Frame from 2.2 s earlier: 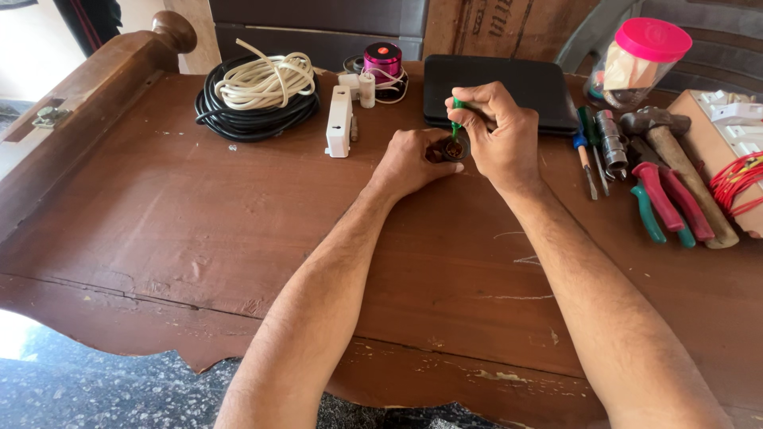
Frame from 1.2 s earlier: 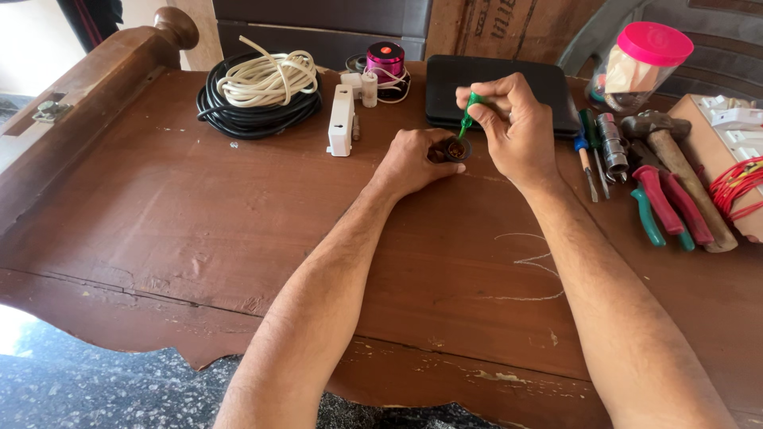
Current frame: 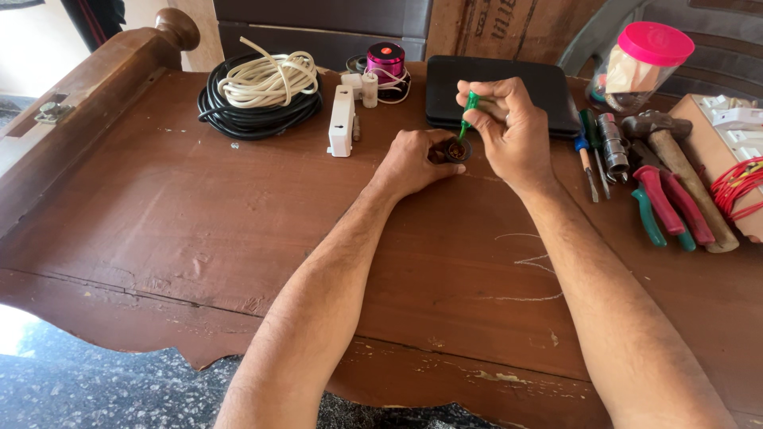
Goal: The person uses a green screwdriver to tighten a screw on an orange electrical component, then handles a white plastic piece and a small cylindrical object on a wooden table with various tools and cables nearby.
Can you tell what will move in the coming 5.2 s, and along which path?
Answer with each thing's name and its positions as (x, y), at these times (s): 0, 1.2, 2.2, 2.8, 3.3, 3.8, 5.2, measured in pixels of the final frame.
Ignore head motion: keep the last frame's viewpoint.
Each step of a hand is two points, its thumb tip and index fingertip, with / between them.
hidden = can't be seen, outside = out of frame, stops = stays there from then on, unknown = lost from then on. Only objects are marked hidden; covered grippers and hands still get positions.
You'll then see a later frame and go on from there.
green screwdriver: (467, 117) (473, 115) (480, 108) (466, 141) (489, 141) stops
orange and black electrical component: (448, 150) (448, 150) (435, 121) (436, 123) (444, 128) (447, 126) (453, 131)
left hand: (462, 172)/(453, 135) (461, 169)/(453, 137) (446, 133)/(433, 114) (438, 121)/(434, 100) (455, 135)/(446, 115) (447, 145)/(439, 113) (455, 129)/(450, 119)
right hand: (467, 109)/(475, 92) (462, 108)/(471, 88) (474, 128)/(497, 85) (468, 144)/(469, 122) (465, 128)/(471, 122) (462, 126)/(469, 129) (464, 128)/(467, 140)

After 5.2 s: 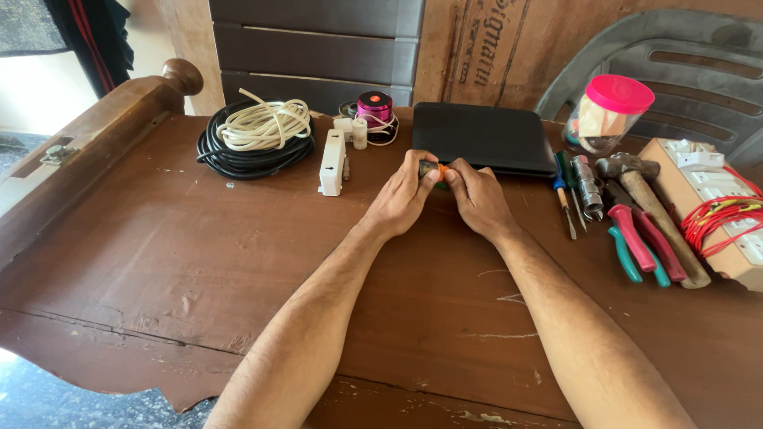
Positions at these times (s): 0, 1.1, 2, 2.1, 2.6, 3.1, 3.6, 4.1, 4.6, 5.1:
orange and black electrical component: (434, 172) (433, 176) (536, 147) (550, 153) (561, 167) (448, 188) (446, 188) (553, 181) (544, 188) (548, 190)
left hand: (435, 170)/(431, 160) (424, 161)/(425, 167) (448, 195)/(451, 181) (448, 195)/(450, 180) (446, 197)/(448, 181) (441, 206)/(449, 164) (440, 206)/(430, 142) (443, 203)/(445, 167) (442, 204)/(445, 165) (426, 195)/(429, 170)
right hand: (444, 169)/(448, 179) (439, 177)/(446, 184) (528, 150)/(546, 137) (542, 155)/(561, 142) (549, 167)/(566, 159) (439, 195)/(449, 176) (438, 196)/(448, 180) (546, 185)/(561, 173) (539, 188)/(557, 171) (451, 190)/(457, 180)

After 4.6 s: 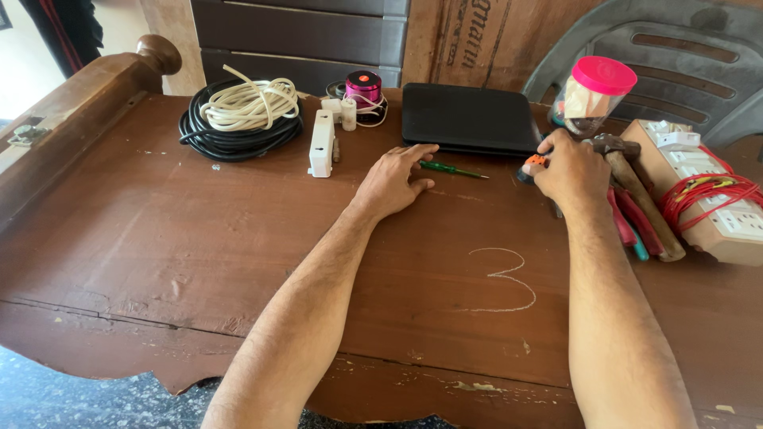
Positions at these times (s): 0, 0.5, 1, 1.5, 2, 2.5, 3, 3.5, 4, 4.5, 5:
green screwdriver: (453, 170) (453, 170) (453, 170) (453, 170) (453, 170) (453, 170) (425, 171) stops
long white plastic box: (322, 143) (324, 141) (325, 138) (327, 136) (332, 138) (339, 137) (345, 133) (330, 151) stops
left hand: (433, 185)/(435, 146) (417, 176)/(420, 150) (360, 141)/(346, 105) (331, 154)/(317, 125) (337, 153)/(316, 121) (338, 157)/(325, 124) (348, 146)/(330, 111) (425, 183)/(433, 147) (395, 177)/(392, 165) (394, 171)/(394, 162) (327, 103)/(343, 92)
right hand: (527, 168)/(544, 151) (442, 170)/(448, 160) (433, 174)/(437, 169) (435, 175)/(437, 172) (435, 174)/(438, 172) (435, 175)/(437, 173) (439, 179)/(426, 168) (434, 177)/(436, 153) (434, 177)/(433, 164) stops

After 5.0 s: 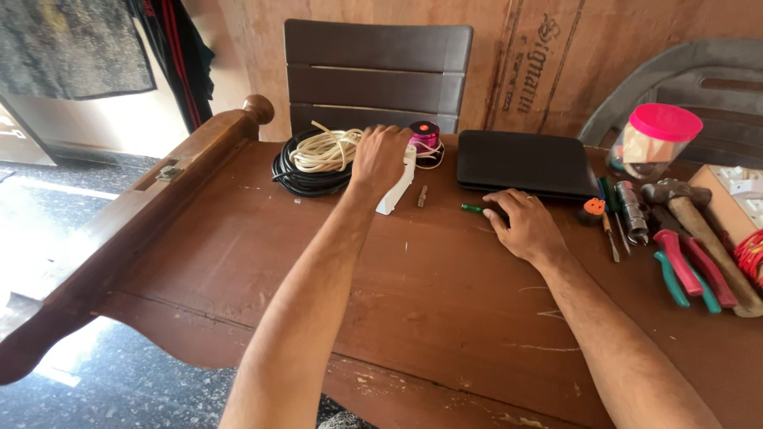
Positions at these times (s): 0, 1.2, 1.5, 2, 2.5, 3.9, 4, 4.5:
white plug adapter: hidden hidden (427, 122) (451, 205) (465, 211) (458, 211) (464, 214) (468, 214)
left hand: (393, 148)/(407, 139) (390, 132)/(395, 114) (433, 139)/(418, 106) (455, 224)/(449, 191) (467, 227)/(468, 193) (461, 223)/(456, 201) (464, 229)/(461, 206) (465, 227)/(462, 206)
right hand: (486, 213)/(488, 202) (485, 213)/(486, 201) (484, 211)/(486, 199) (483, 211)/(487, 195) (481, 218)/(484, 193) (480, 215)/(482, 196) (473, 228)/(479, 197) (474, 223)/(478, 203)

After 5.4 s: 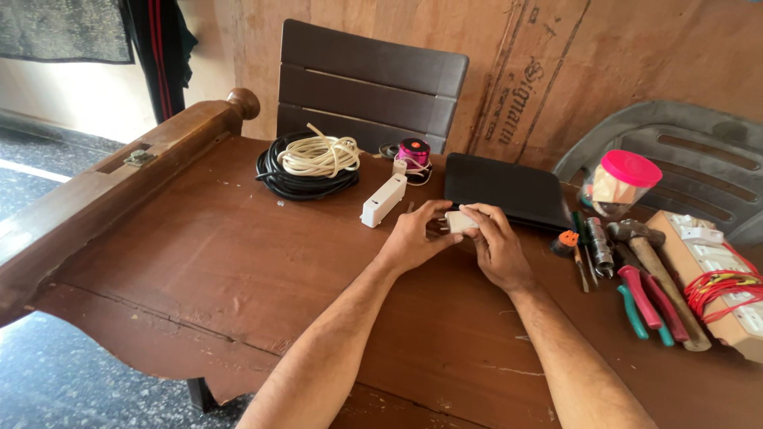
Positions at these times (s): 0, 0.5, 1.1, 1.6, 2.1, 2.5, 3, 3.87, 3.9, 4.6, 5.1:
left hand: (460, 238)/(450, 206) (454, 248)/(455, 217) (452, 230)/(450, 211) (450, 232)/(447, 209) (456, 239)/(456, 215) (457, 226)/(455, 210) (458, 239)/(453, 209) (458, 246)/(464, 216) (458, 247)/(465, 217) (455, 242)/(465, 219) (458, 242)/(460, 211)
right hand: (467, 228)/(461, 207) (466, 226)/(463, 209) (456, 237)/(459, 205) (455, 240)/(458, 205) (460, 232)/(459, 206) (472, 229)/(465, 205) (466, 229)/(461, 210) (467, 228)/(466, 214) (468, 226)/(466, 214) (477, 217)/(465, 215) (472, 229)/(466, 210)

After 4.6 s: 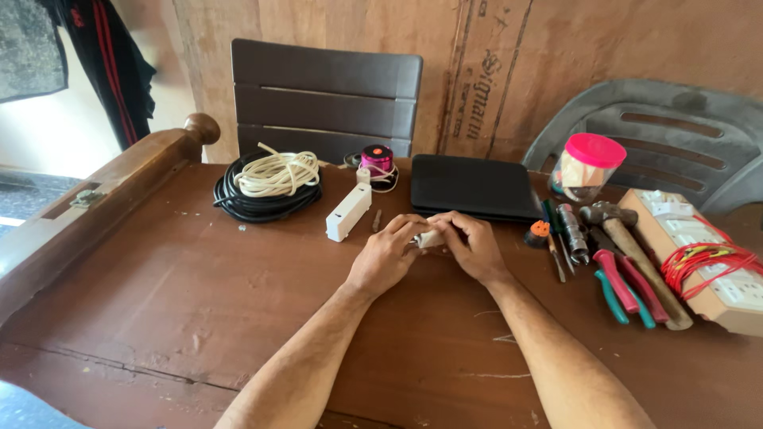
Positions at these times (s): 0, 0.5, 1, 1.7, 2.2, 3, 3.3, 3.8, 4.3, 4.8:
long white plastic box: (348, 212) (348, 212) (348, 212) (348, 212) (348, 212) (326, 217) (324, 216) (322, 214) stops
white plug adapter: (430, 238) (430, 234) (428, 235) (425, 237) (442, 244) (456, 253) stops
small white cylinder: (362, 176) (362, 176) (362, 176) (362, 176) (362, 176) (362, 176) (362, 176) (353, 185) (363, 193) (350, 217)
left hand: (421, 252)/(427, 228) (424, 252)/(423, 219) (424, 250)/(423, 218) (411, 244)/(420, 218) (397, 274)/(402, 243) (344, 254)/(330, 211) (342, 255)/(330, 211) (333, 246)/(332, 216) (334, 248)/(329, 218) (336, 247)/(318, 209)
right hand: (441, 224)/(430, 222) (437, 236)/(430, 218) (434, 236)/(431, 221) (422, 254)/(430, 222) (436, 257)/(454, 230) (408, 259)/(417, 241) (371, 217)/(367, 210) (369, 191)/(346, 172) (354, 185)/(354, 177) (344, 213)/(352, 193)

